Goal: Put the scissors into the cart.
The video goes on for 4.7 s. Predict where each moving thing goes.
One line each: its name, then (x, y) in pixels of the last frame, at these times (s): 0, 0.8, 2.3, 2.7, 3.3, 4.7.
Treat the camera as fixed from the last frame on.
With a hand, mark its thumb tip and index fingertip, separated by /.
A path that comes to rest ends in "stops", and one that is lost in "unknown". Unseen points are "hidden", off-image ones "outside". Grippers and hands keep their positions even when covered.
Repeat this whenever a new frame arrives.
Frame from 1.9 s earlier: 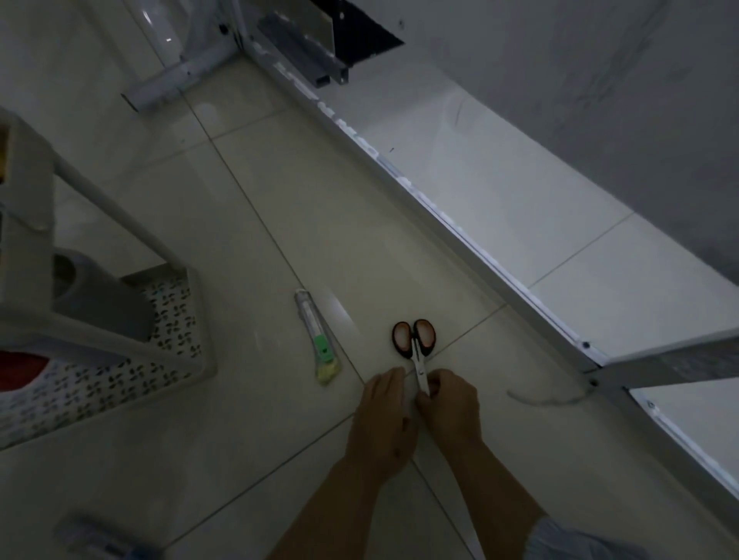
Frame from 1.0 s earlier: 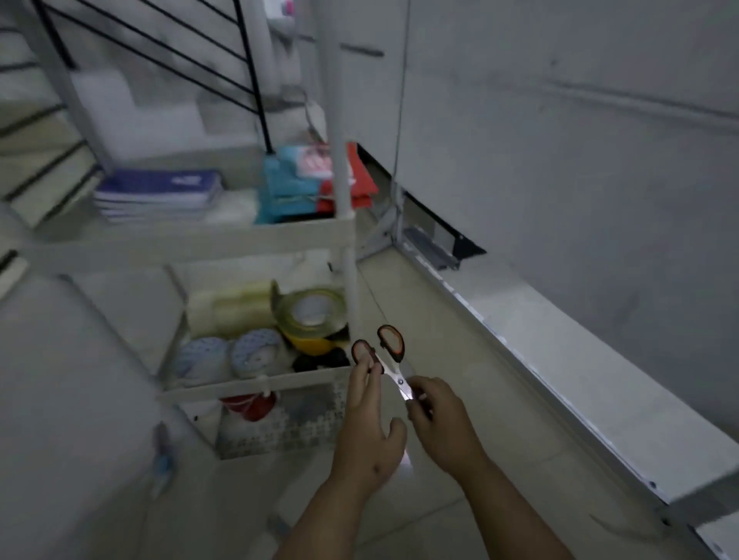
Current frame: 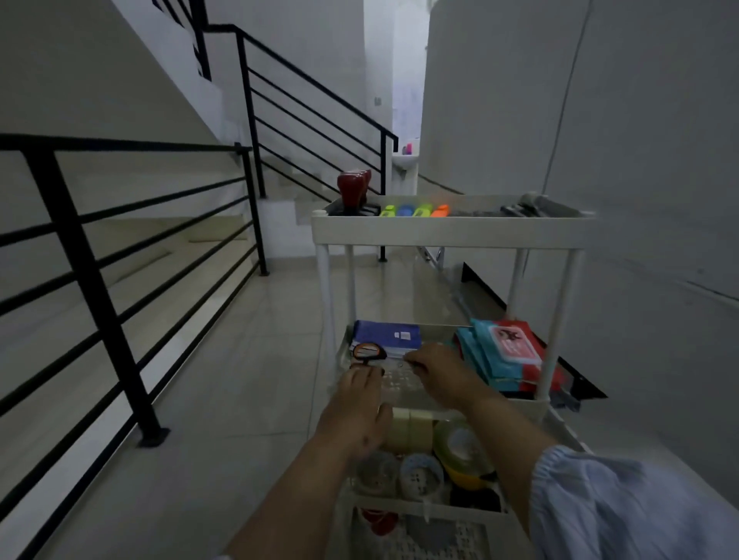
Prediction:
orange and black scissors: (379, 356) (370, 371) hidden hidden hidden hidden
green and black scissors: hidden hidden outside outside outside (367, 362)
left hand: (391, 397)/(382, 359) (346, 438)/(328, 415) outside outside outside (394, 395)/(379, 362)
right hand: (414, 362)/(405, 363) (371, 366)/(368, 362) outside outside outside (396, 371)/(389, 365)

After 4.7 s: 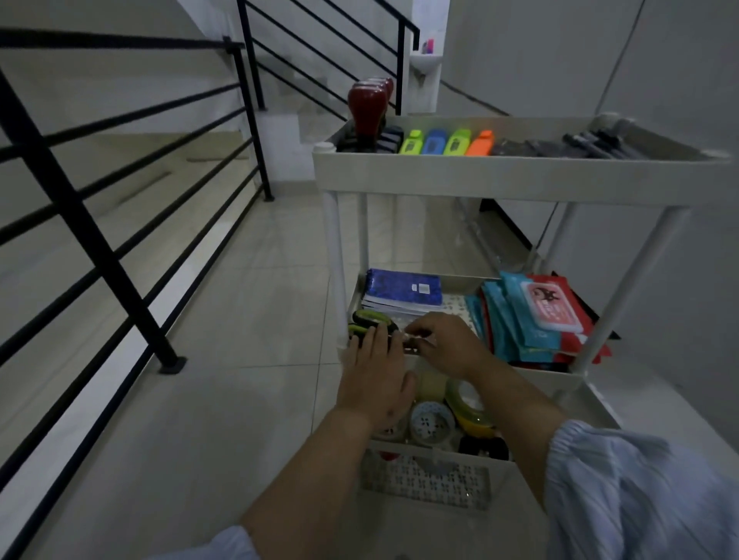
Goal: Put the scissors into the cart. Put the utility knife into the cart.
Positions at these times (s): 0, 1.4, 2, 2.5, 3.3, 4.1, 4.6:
green utility knife: hidden (568, 528) (561, 528) (561, 515) (581, 476) (462, 318) (457, 329)
left hand: (413, 363)/(396, 324) (550, 546)/(546, 506) outside/(541, 525) (553, 540)/(541, 497) (548, 518)/(532, 449) (452, 336)/(453, 297) (416, 354)/(420, 321)
right hand: (414, 334)/(407, 326) (580, 537)/(581, 514) (564, 558)/(574, 550) (572, 552)/(578, 534) (601, 542)/(606, 503) (471, 325)/(476, 324) (456, 339)/(457, 331)

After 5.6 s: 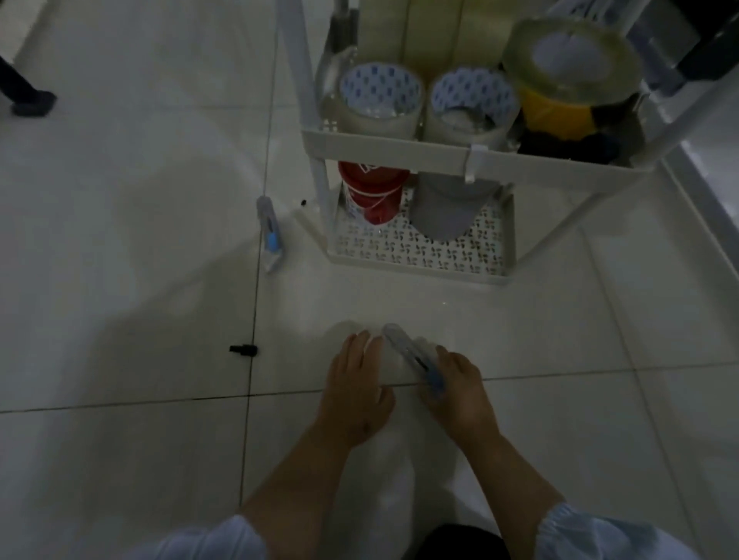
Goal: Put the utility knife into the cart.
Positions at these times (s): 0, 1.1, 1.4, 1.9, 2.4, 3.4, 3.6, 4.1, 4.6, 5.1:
blue utility knife: (416, 359) (500, 83) hidden hidden hidden hidden hidden hidden hidden hidden
light blue utility knife in clear wrap: (270, 234) (270, 234) (270, 234) (270, 234) (270, 234) (270, 234) (270, 228) (268, 247) (236, 213) outside
left hand: (390, 383)/(375, 338) (553, 136)/(470, 16) unknown
right hand: (421, 386)/(436, 348) (541, 148)/(524, 121) unknown

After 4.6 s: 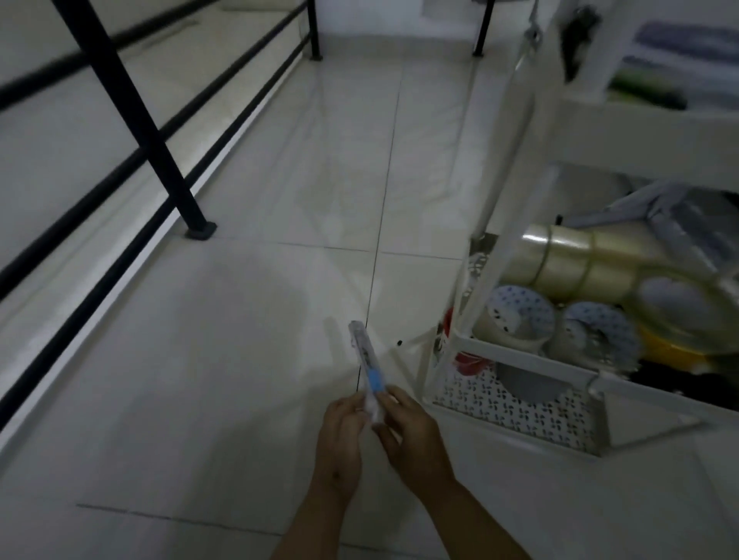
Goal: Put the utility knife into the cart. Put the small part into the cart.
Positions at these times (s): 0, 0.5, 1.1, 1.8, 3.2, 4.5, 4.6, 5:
light blue utility knife in clear wrap: (368, 369) (514, 346) outside outside stops
left hand: (367, 408)/(377, 398) (546, 498)/(557, 457) outside outside (317, 500)/(316, 470) (650, 430)/(639, 376) (645, 428)/(635, 377) (567, 438)/(564, 392)
right hand: (373, 417)/(367, 389) (505, 492)/(508, 392) outside outside (349, 487)/(346, 479) (678, 384)/(671, 363) (676, 384)/(667, 370) (607, 414)/(588, 397)

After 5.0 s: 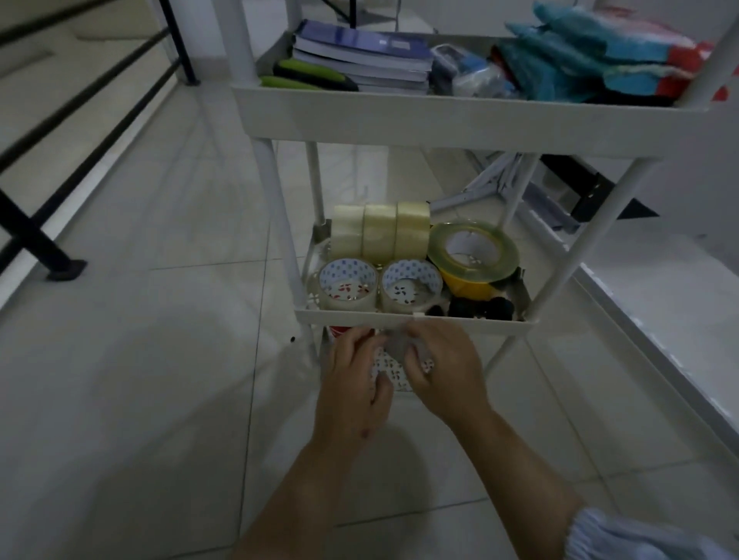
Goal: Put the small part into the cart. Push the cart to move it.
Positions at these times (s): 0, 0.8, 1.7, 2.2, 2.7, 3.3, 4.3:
tiny black cap: (292, 339) (292, 339) (273, 373) (371, 368) (446, 296) hidden hidden
left hand: (383, 371)/(385, 335) (238, 365)/(245, 345) (247, 381)/(255, 362) (336, 389)/(350, 359) (410, 334)/(414, 304) (381, 262)/(383, 220) unknown
right hand: (409, 342)/(401, 334) (283, 369)/(287, 345) (281, 387)/(273, 378) (376, 386)/(366, 376) (457, 295)/(452, 292) (514, 208)/(511, 196) unknown

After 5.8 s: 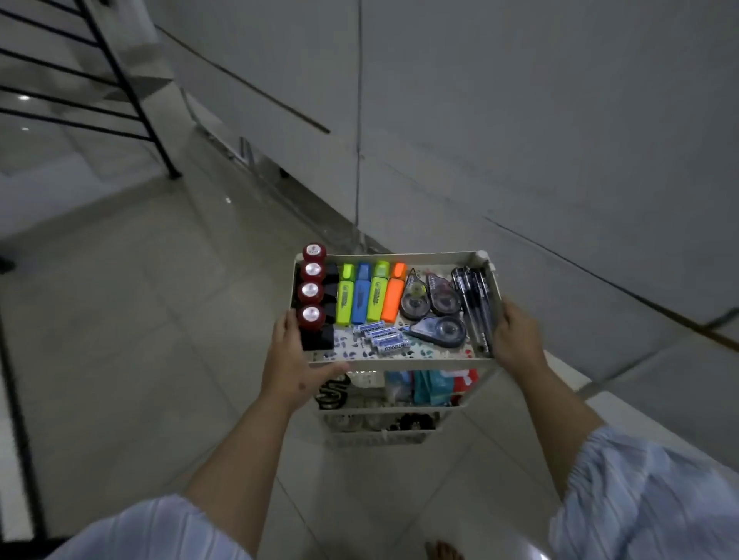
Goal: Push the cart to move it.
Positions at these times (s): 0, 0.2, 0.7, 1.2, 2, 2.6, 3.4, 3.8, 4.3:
white tiered cart: (393, 352) (409, 343) (455, 332) (441, 327) (457, 313) (481, 298) (476, 290) (483, 285) (479, 279)
left hand: (351, 364)/(303, 306) (360, 338)/(328, 273) (407, 287)/(404, 228) (392, 270)/(382, 216) (426, 256)/(405, 206) (442, 208)/(453, 165) (439, 206)/(434, 164) (448, 198)/(456, 157) (449, 198)/(447, 158)
right hand: (499, 312)/(488, 304) (512, 330)/(506, 315) (561, 340)/(565, 319) (536, 304)/(537, 283) (561, 257)/(557, 249) (559, 268)/(560, 252) (560, 233)/(557, 224) (562, 240)/(565, 232) (570, 222)/(563, 219)

